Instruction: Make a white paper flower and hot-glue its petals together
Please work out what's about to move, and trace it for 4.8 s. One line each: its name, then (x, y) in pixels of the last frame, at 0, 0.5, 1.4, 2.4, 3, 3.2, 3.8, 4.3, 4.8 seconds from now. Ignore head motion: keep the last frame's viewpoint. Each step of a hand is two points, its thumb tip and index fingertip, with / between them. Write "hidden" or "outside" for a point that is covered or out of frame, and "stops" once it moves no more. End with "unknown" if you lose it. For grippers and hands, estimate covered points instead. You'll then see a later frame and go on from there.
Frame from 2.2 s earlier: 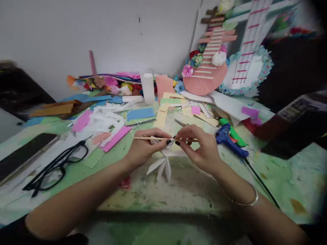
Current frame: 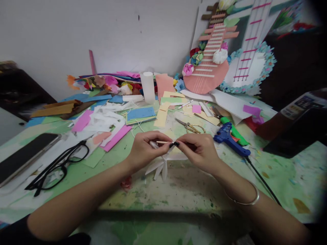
white paper flower: (165, 156) (168, 155) (169, 151) (170, 146) (170, 142) (170, 143) (168, 146) stops
thin wooden stick: (183, 143) (183, 142) (183, 141) (184, 137) (187, 137) (186, 137) (184, 140) stops
left hand: (171, 143)/(171, 142) (170, 143)/(169, 144) (173, 145)/(172, 141) (172, 147)/(169, 132) (173, 143)/(171, 138) (173, 145)/(171, 138) (173, 141)/(169, 139) (175, 141)/(169, 143) (173, 141)/(168, 145)
right hand: (177, 143)/(175, 148) (178, 143)/(173, 144) (178, 141)/(174, 144) (179, 138)/(179, 140) (184, 138)/(181, 138) (183, 138)/(180, 140) (180, 141)/(179, 146) (181, 141)/(180, 147) (179, 142)/(174, 141)

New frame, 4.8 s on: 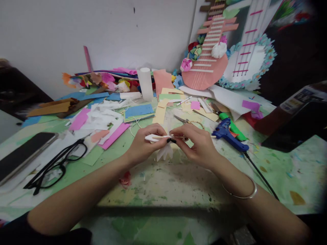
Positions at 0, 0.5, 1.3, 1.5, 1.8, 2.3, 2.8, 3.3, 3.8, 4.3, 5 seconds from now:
white paper flower: (166, 143) (164, 138) (168, 138) (167, 138) (163, 136) (167, 135) (166, 135) (166, 137) (166, 137) (164, 136) (161, 135)
left hand: (170, 138)/(166, 141) (173, 145)/(167, 138) (172, 138)/(168, 134) (171, 137)/(167, 134) (170, 135)/(165, 132) (167, 138)/(167, 131) (166, 138)/(168, 132) (166, 141)/(166, 133) (167, 140)/(166, 133) (167, 140)/(165, 133) (167, 139)/(164, 135)
right hand: (177, 138)/(171, 138) (178, 136)/(167, 135) (176, 136)/(171, 135) (175, 136)/(170, 136) (176, 137)/(169, 135) (178, 134)/(171, 132) (178, 136)/(169, 133) (178, 137)/(166, 135) (179, 137)/(165, 135) (178, 138)/(164, 133) (175, 141)/(167, 135)

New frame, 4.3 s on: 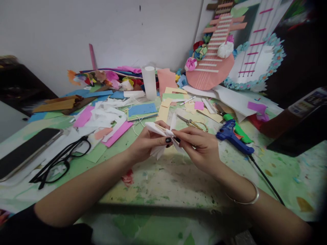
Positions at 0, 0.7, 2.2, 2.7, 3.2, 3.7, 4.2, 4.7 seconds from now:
left hand: (172, 140)/(169, 133) (172, 139)/(168, 135) (171, 141)/(172, 135) (171, 143)/(172, 139) (171, 142)/(170, 135) stops
right hand: (183, 138)/(169, 133) (180, 141)/(172, 135) (175, 133)/(170, 134) (175, 135)/(172, 137) (174, 135)/(171, 137) stops

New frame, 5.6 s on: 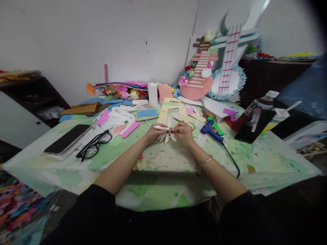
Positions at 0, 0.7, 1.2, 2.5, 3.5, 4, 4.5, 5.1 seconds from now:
thin wooden stick: (179, 131) (179, 131) (179, 131) (178, 132) (179, 123) stops
left hand: (169, 132)/(168, 128) (169, 132)/(168, 128) (169, 133)/(168, 128) (169, 134)/(168, 129) (173, 137)/(171, 130) (173, 138)/(171, 132) stops
right hand: (170, 129)/(170, 131) (170, 129)/(170, 131) (170, 129)/(170, 132) (170, 129)/(170, 132) (173, 126)/(176, 130) (170, 127)/(173, 126) (173, 127)/(172, 124) (173, 129)/(175, 126)

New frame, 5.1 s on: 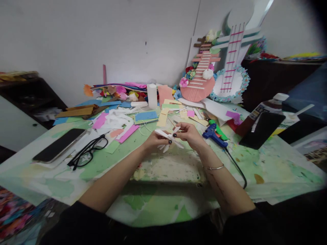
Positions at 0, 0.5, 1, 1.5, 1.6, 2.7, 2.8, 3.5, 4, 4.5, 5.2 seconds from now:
white paper flower: (170, 138) (169, 139) (169, 139) (170, 138) (170, 138) (168, 145) stops
thin wooden stick: (177, 127) (183, 126) (183, 127) (182, 127) (182, 127) (178, 132) (178, 129) (172, 135) (176, 133) (184, 136) (188, 133)
left hand: (172, 143)/(172, 139) (172, 144)/(172, 137) (172, 145)/(172, 141) (169, 140)/(171, 133) (165, 134)/(171, 130) (168, 139)/(169, 136) (168, 142)/(170, 136) (169, 145)/(171, 138) (169, 134)/(169, 140) (171, 136)/(172, 137) (170, 135)/(171, 136)
right hand: (173, 135)/(175, 131) (172, 133)/(175, 132) (173, 133)/(174, 134) (173, 132)/(179, 134) (173, 133)/(178, 134) (169, 137)/(173, 136) (171, 134)/(171, 134) (179, 137)/(166, 132) (177, 137)/(166, 133) (175, 135)/(170, 129) (174, 133)/(171, 135)

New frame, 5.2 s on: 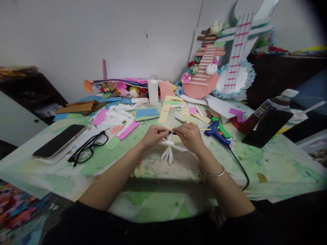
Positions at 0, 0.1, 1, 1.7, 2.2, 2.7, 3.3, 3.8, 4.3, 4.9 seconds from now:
white paper flower: (169, 144) (169, 144) (171, 143) (169, 143) (169, 142) (169, 143) (171, 131) (170, 131) (168, 130) (167, 130)
thin wooden stick: (190, 130) (190, 130) (190, 130) (189, 133) (191, 134) (190, 135) (188, 130) (186, 131) (184, 132) (183, 133)
left hand: (172, 132)/(172, 134) (172, 133)/(172, 133) (170, 134)/(173, 132) (171, 136)/(168, 133) (170, 136)/(169, 133) (171, 138)/(168, 135) (166, 134)/(172, 124) (172, 136)/(170, 130) stops
right hand: (175, 130)/(172, 132) (175, 131)/(172, 132) (173, 132)/(175, 134) (174, 135)/(168, 135) (174, 135)/(169, 134) (175, 135)/(168, 137) (179, 128)/(174, 127) (176, 130)/(174, 130) stops

